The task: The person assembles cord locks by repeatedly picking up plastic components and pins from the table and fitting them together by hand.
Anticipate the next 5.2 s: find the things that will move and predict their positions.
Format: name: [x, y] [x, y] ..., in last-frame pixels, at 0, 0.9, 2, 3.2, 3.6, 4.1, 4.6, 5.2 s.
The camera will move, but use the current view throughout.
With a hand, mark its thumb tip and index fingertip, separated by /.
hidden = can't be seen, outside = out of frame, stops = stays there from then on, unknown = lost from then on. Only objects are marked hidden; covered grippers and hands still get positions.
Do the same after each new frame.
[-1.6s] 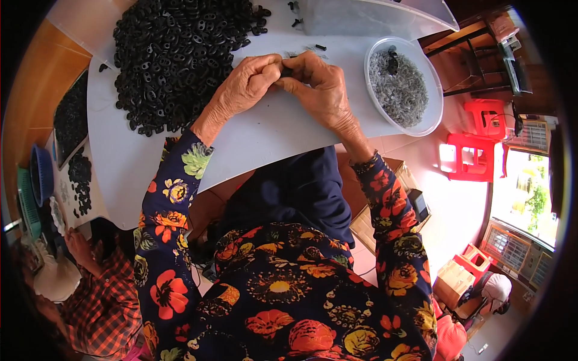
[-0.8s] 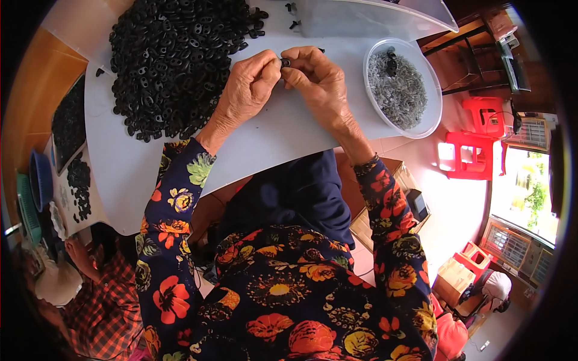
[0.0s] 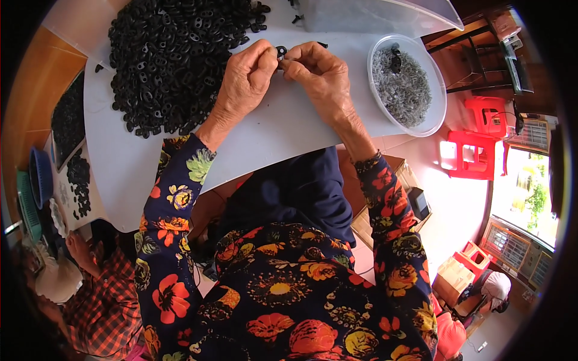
black oval cord lock housing: [280, 51] [273, 48] [276, 48] [277, 50] [276, 48] [278, 52] [283, 59] [286, 65]
small black cord lock plunger: [281, 64] [293, 62] [290, 86] [291, 90] [284, 66] [278, 65] hidden hidden
right hand: [289, 64]/[287, 58] [298, 59]/[294, 54] [308, 72]/[307, 61] [296, 91]/[298, 81] [293, 66]/[290, 60] [290, 64]/[293, 57] [286, 70]/[290, 53] [281, 78]/[287, 56]

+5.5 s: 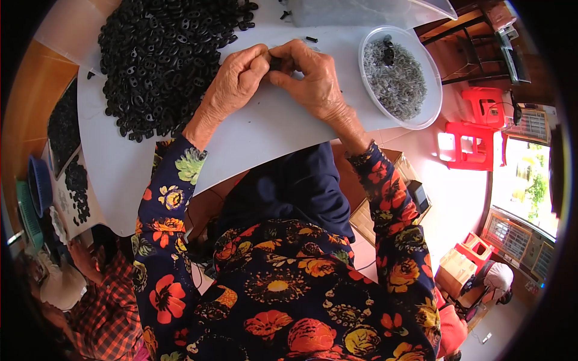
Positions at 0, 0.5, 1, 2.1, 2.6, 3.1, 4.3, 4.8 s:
small black cord lock plunger: hidden hidden hidden hidden [249, 34] hidden [248, 32] [257, 51]
left hand: [265, 56]/[260, 66] [268, 60]/[264, 66] [272, 52]/[266, 64] [296, 90]/[283, 91] [302, 102]/[281, 103] [303, 102]/[284, 101] [259, 56]/[262, 60] [254, 54]/[258, 55]
right hand: [272, 76]/[277, 57] [275, 74]/[282, 60] [276, 65]/[277, 56] [267, 14]/[260, 3] [264, 35]/[255, 32] [255, 46]/[254, 43] [261, 42]/[258, 39] [272, 53]/[270, 55]

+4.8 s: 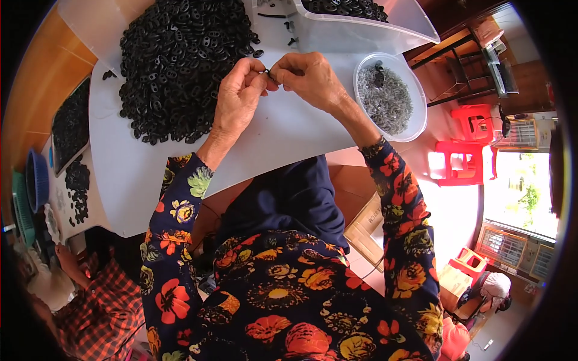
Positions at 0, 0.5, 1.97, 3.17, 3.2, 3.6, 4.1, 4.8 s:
small black cord lock plunger: [266, 72] [281, 91] [287, 103] [285, 97] [284, 98] [280, 97] [248, 70] [239, 63]
left hand: [264, 75]/[267, 75] [277, 94]/[280, 94] [282, 101]/[283, 105] [279, 100]/[278, 103] [279, 101]/[278, 103] [275, 96]/[277, 99] [243, 71]/[248, 71] [231, 63]/[238, 61]
right hand: [280, 74]/[277, 76] [288, 90]/[287, 92] [302, 62]/[302, 61] [291, 90]/[287, 88] [290, 90]/[286, 88] [295, 85]/[287, 83] [289, 81]/[284, 78] [275, 63]/[270, 61]

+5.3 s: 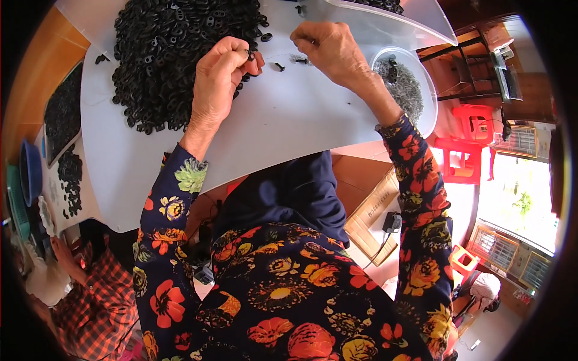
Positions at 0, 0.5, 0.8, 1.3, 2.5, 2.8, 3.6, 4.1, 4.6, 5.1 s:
small black cord lock plunger: [250, 55] [274, 77] [272, 75] [268, 70] [268, 72] [272, 71] [282, 78] stops
left hand: [245, 52]/[252, 52] [267, 72]/[273, 79] [265, 71]/[271, 78] [259, 67]/[268, 70] [261, 68]/[268, 71] [260, 70]/[265, 74] [275, 77]/[278, 81] stops
right hand: [300, 40]/[299, 37] [303, 55]/[300, 53] [294, 60]/[289, 54] [288, 56]/[287, 54] [287, 61]/[288, 60] [280, 61]/[284, 59] [288, 69]/[285, 66] [288, 70]/[283, 65] [288, 68]/[285, 71] [285, 65]/[284, 73]

